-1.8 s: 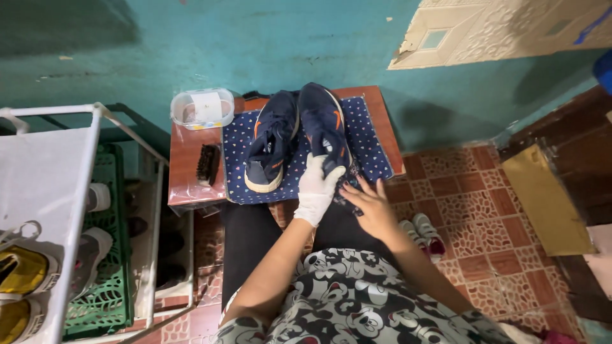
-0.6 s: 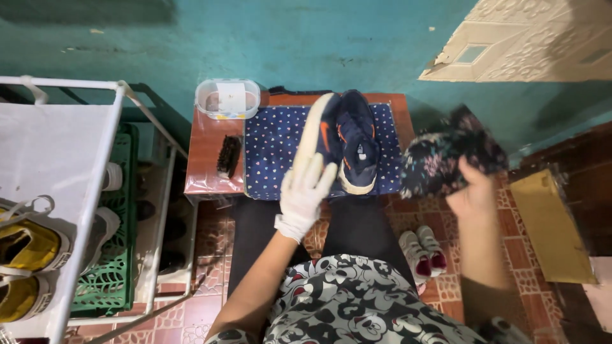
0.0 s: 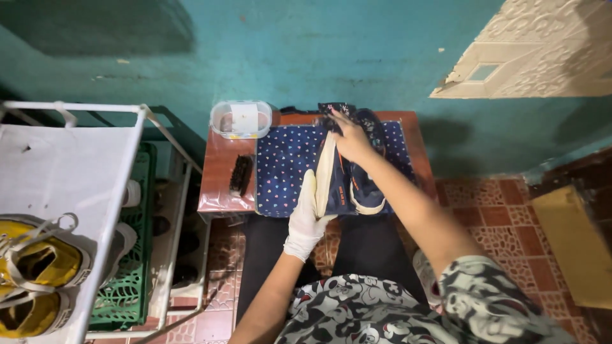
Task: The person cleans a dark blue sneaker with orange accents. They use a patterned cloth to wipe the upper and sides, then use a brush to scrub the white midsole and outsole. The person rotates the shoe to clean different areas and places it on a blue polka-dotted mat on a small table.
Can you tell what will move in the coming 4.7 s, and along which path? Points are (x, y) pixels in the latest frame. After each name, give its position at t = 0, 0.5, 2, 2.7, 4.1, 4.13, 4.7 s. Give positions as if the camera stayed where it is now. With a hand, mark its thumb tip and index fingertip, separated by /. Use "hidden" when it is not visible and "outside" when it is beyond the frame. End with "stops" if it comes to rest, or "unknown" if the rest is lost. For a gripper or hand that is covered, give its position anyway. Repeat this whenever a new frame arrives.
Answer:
navy sneaker with orange accents (left-foot shoe): (333, 170) (329, 155) (331, 165) stops
dark floral cloth: (338, 117) (347, 178) (403, 176) (409, 157) stops
wooden shoe brush with black bristles: (241, 176) (241, 176) (241, 176) (238, 178) hidden hidden (318, 113)
left hand: (336, 214)/(309, 175) (333, 203)/(298, 175) (336, 219)/(304, 177) (244, 189)/(228, 182) (252, 113)/(246, 111) (252, 110)/(246, 110) (328, 119)/(320, 113)
right hand: (335, 136)/(329, 111) (338, 211)/(311, 185) (425, 169)/(428, 164) (399, 166)/(394, 156) (393, 169)/(396, 161) (393, 169)/(396, 160) (416, 147)/(414, 141)

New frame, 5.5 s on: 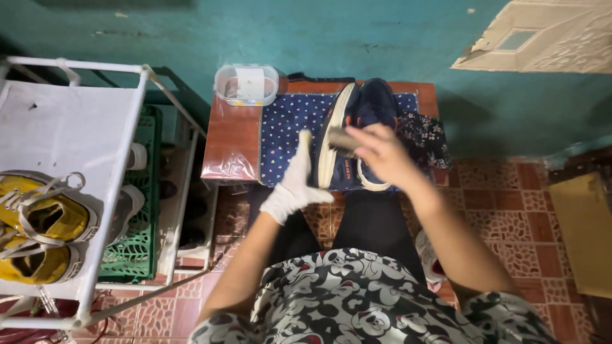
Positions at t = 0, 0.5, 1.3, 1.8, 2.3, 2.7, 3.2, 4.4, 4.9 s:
wooden shoe brush with black bristles: (348, 141) (339, 141) (325, 156) (326, 152) (323, 158) (332, 128) (335, 145) (341, 126) (327, 152)
left hand: (333, 200)/(306, 128) (336, 197)/(318, 135) (337, 194)/(317, 134) (335, 194)/(316, 134) (336, 194)/(314, 135) (336, 194)/(315, 134) (333, 192)/(315, 131) (335, 194)/(316, 133) (333, 195)/(315, 138)
right hand: (358, 147)/(349, 128) (325, 158)/(347, 173) (335, 158)/(332, 158) (328, 153)/(341, 156) (327, 165)/(340, 165) (326, 156)/(341, 168) (332, 170)/(340, 173) (347, 147)/(343, 144) (340, 158)/(335, 155)

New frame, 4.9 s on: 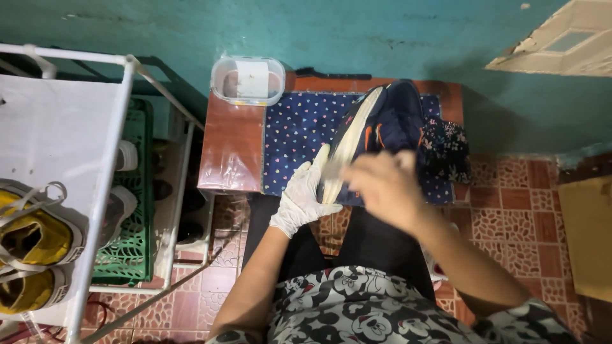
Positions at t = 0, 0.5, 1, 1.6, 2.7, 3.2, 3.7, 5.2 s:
wooden shoe brush with black bristles: (340, 171) (339, 168) (366, 128) (341, 184) (347, 158) (351, 167) (362, 162) (346, 153)
right hand: (355, 178)/(350, 174) (352, 173)/(349, 168) (368, 145)/(368, 132) (354, 192)/(348, 186) (356, 174)/(348, 163) (365, 173)/(351, 170) (344, 182)/(355, 164) (344, 177)/(343, 137)

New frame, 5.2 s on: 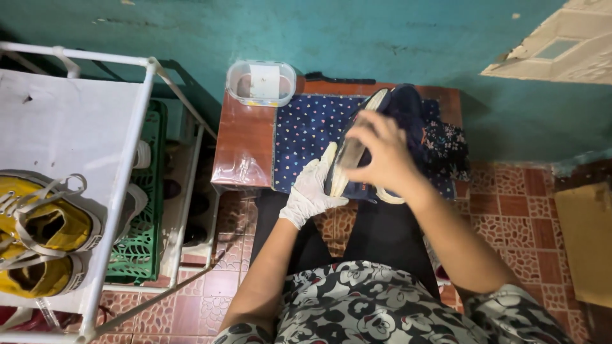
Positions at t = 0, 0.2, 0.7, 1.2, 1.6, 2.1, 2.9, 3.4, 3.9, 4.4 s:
wooden shoe brush with black bristles: (355, 148) (362, 137) (370, 124) (367, 130) (356, 147) (365, 135) (368, 146) (356, 180) (352, 175) (361, 170)
left hand: (348, 207)/(333, 144) (349, 207)/(334, 144) (349, 206)/(334, 144) (353, 207)/(337, 139) (356, 205)/(339, 141) (356, 207)/(341, 140) (355, 209)/(340, 138) (350, 189)/(338, 138) (349, 193)/(339, 140) (340, 201)/(330, 150)
right hand: (352, 171)/(352, 133) (357, 157)/(360, 122) (356, 157)/(362, 118) (353, 162)/(356, 120) (353, 163)/(351, 124) (355, 160)/(359, 122) (357, 182)/(359, 144) (351, 204)/(346, 167) (347, 196)/(346, 158) (352, 197)/(353, 157)

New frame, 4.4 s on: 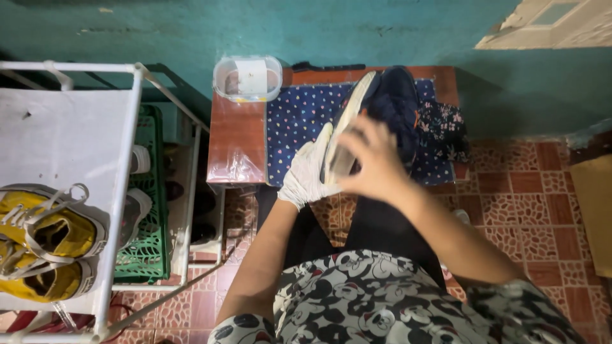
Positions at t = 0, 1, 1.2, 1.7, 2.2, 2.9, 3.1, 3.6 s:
wooden shoe brush with black bristles: (345, 155) (350, 118) (351, 113) (341, 137) (347, 137) (345, 144) (342, 149) (352, 125)
left hand: (337, 188)/(323, 138) (346, 193)/(326, 125) stops
right hand: (339, 182)/(336, 143) (341, 145)/(340, 107) (342, 144)/(340, 105) (342, 158)/(331, 117) (347, 157)/(339, 114) (345, 167)/(334, 125) (343, 164)/(331, 123) (345, 159)/(337, 108)

